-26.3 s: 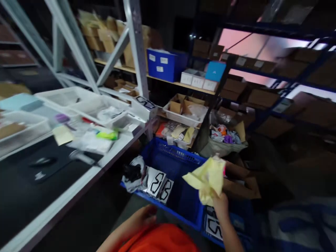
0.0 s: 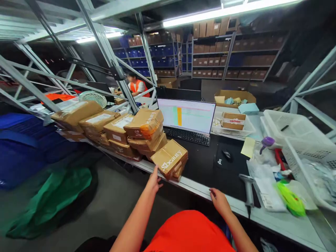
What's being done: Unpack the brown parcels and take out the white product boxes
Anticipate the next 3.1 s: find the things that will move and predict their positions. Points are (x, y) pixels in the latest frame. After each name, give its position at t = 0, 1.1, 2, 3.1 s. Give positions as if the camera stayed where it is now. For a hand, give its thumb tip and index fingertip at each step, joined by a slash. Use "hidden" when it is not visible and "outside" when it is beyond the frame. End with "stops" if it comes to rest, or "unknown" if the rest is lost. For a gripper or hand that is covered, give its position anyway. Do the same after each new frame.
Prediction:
small brown beauty parcel: (170, 158) (168, 163) (203, 154) (195, 157)
left hand: (159, 164)/(158, 168) (161, 169)/(161, 172) (194, 162)/(198, 164) (196, 172)/(201, 176)
right hand: (212, 193)/(208, 190) (196, 146)/(196, 141) unknown

